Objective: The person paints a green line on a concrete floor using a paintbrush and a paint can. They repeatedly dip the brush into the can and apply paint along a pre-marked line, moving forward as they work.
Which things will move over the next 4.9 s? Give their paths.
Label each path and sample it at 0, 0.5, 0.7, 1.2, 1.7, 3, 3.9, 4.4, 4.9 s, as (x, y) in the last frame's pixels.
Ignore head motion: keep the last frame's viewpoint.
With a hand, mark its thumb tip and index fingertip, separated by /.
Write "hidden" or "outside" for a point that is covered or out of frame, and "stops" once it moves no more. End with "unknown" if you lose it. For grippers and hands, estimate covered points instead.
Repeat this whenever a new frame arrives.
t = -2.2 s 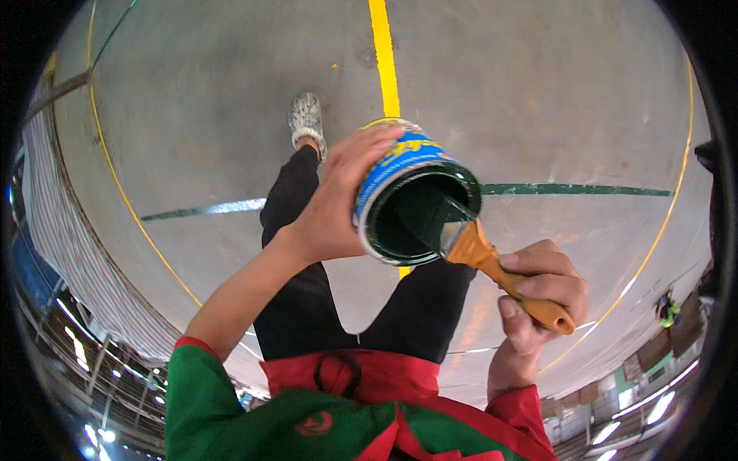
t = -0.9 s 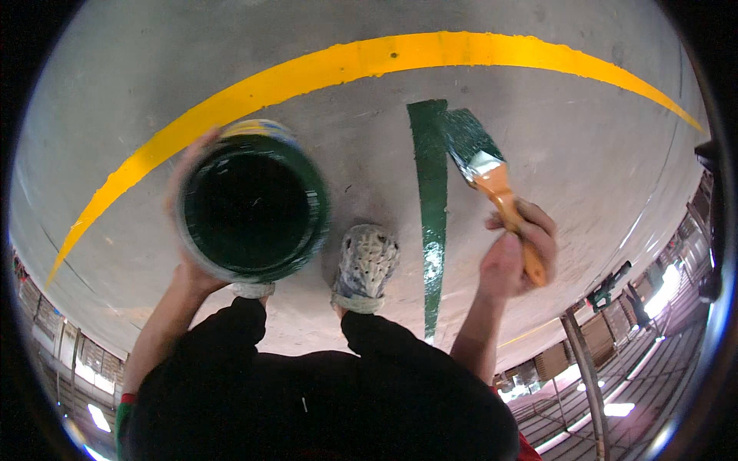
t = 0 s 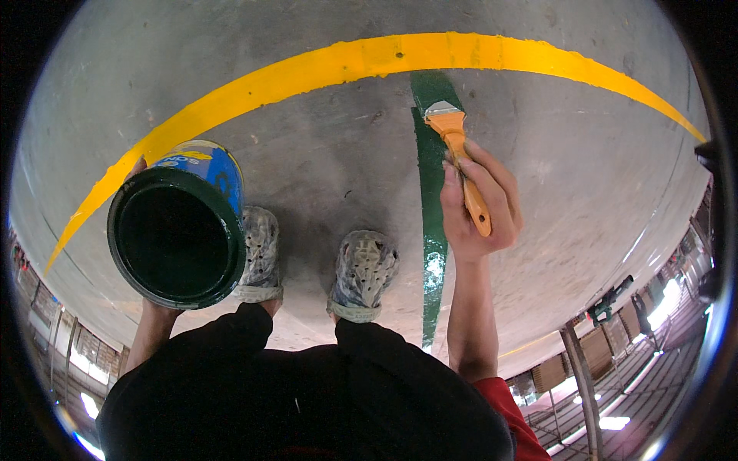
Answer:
paintbrush with orange handle: (452, 136) (458, 135) (457, 139) (459, 136) (468, 140) (471, 142) (458, 149) (466, 185) (475, 151)
right hand: (450, 169)/(464, 161) (456, 164)/(470, 157) (454, 162)/(467, 156) (456, 163)/(468, 153) (463, 169)/(477, 164) (466, 170)/(480, 162) (457, 170)/(469, 160) (468, 192)/(476, 180) (474, 178)/(485, 172)

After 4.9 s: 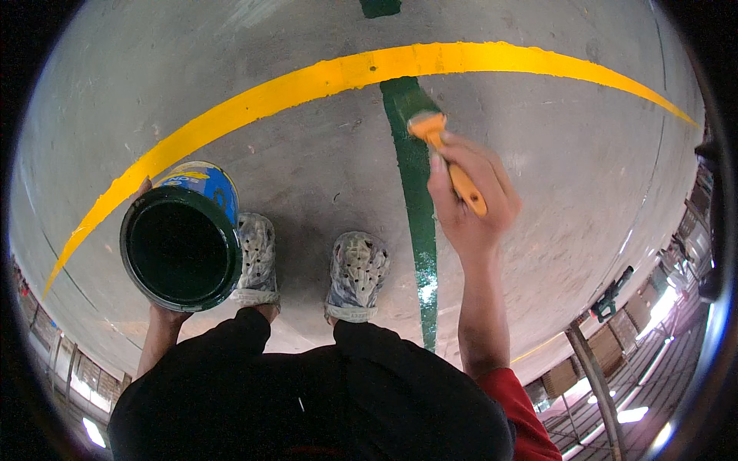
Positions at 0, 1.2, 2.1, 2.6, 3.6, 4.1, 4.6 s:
blue can of green paint: hidden (173, 220) hidden hidden hidden outside outside
paintbrush with orange handle: (434, 136) (477, 281) hidden hidden hidden hidden outside
right hand: (438, 162)/(445, 153) (469, 281)/(475, 269) unknown

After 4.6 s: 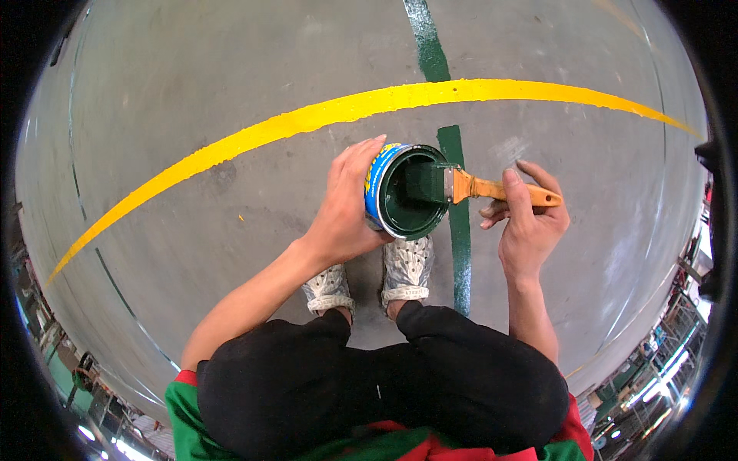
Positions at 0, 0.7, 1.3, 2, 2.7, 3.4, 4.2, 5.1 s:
blue can of green paint: (408, 190) (404, 188) (367, 183) (317, 196) stops
paintbrush with orange handle: (473, 187) (505, 194) (499, 179) (464, 137) (463, 137) (469, 136) (461, 128) (461, 125)
left hand: (399, 225)/(385, 141) (397, 226)/(381, 144) (370, 220)/(337, 142) (336, 232)/(285, 164) unknown
right hand: (509, 177)/(513, 173) (548, 187)/(547, 190) (534, 181)/(529, 175) (467, 164)/(473, 149) (468, 161)/(472, 148) (479, 155)/(483, 145) (470, 147)/(475, 140) (468, 145)/(472, 137)

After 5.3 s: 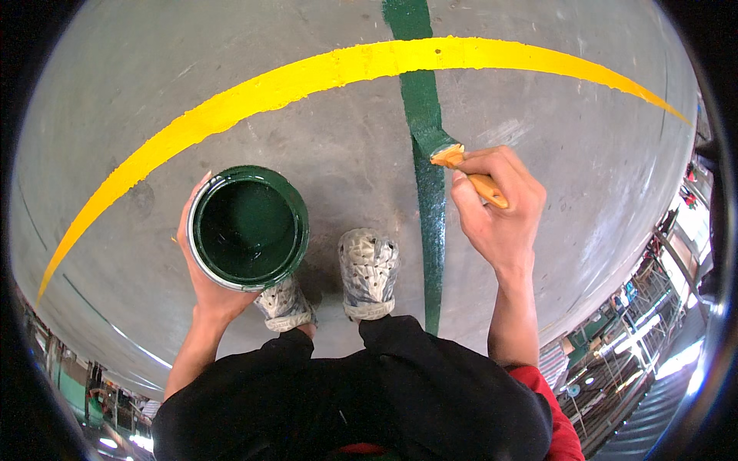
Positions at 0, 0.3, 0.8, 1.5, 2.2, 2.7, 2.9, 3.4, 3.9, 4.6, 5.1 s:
blue can of green paint: (248, 227) (250, 230) (254, 234) outside outside outside (456, 459) (468, 433) (453, 416) (432, 391) (432, 391)
paintbrush with orange handle: (454, 160) (448, 176) (446, 177) (585, 385) outside outside outside (463, 442) (450, 431) (434, 408) (429, 406)
right hand: (457, 167)/(464, 161) (449, 190)/(455, 188) (447, 194)/(453, 189) (577, 412)/(588, 401) outside outside outside (469, 444)/(468, 443) (454, 432)/(451, 433) (436, 408)/(433, 409) (425, 410)/(423, 409)

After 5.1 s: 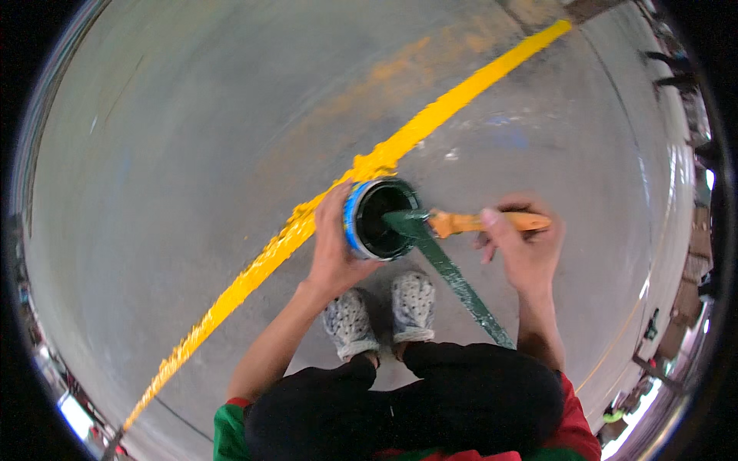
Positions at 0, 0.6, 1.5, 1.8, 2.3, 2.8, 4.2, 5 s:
blue can of green paint: (383, 219) (378, 228) (322, 294) (322, 294) (322, 295) (323, 295) (315, 298) (314, 298)
paintbrush with orange handle: (452, 224) (467, 218) (405, 201) (400, 201) (395, 197) (407, 214) (418, 246) (416, 248)
left hand: (386, 253)/(350, 188) (385, 262)/(348, 199) (349, 321)/(286, 276) (351, 323)/(288, 275) (351, 323)/(289, 275) (350, 322)/(287, 274) (343, 325)/(280, 278) (343, 326)/(277, 277)
right hand: (483, 212)/(484, 207) (503, 207)/(502, 205) (419, 223)/(418, 208) (415, 223)/(414, 209) (411, 217)/(408, 204) (417, 226)/(413, 215) (421, 253)/(423, 246) (408, 249)/(411, 243)

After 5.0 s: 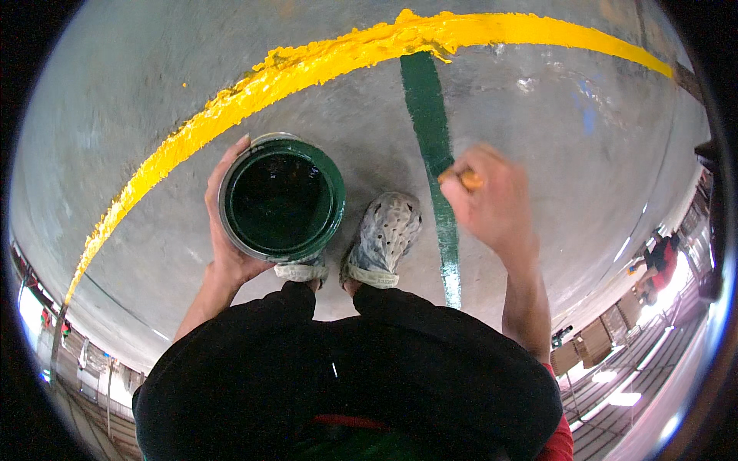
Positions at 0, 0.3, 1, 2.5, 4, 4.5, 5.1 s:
blue can of green paint: (281, 198) (279, 203) (272, 204) hidden hidden (691, 322) (669, 336)
paintbrush with orange handle: (461, 180) (444, 77) (444, 78) (557, 448) hidden (692, 333) (669, 349)
right hand: (450, 174)/(458, 169) (450, 103)/(462, 105) (454, 112)/(464, 109) (557, 451)/(554, 447) unknown

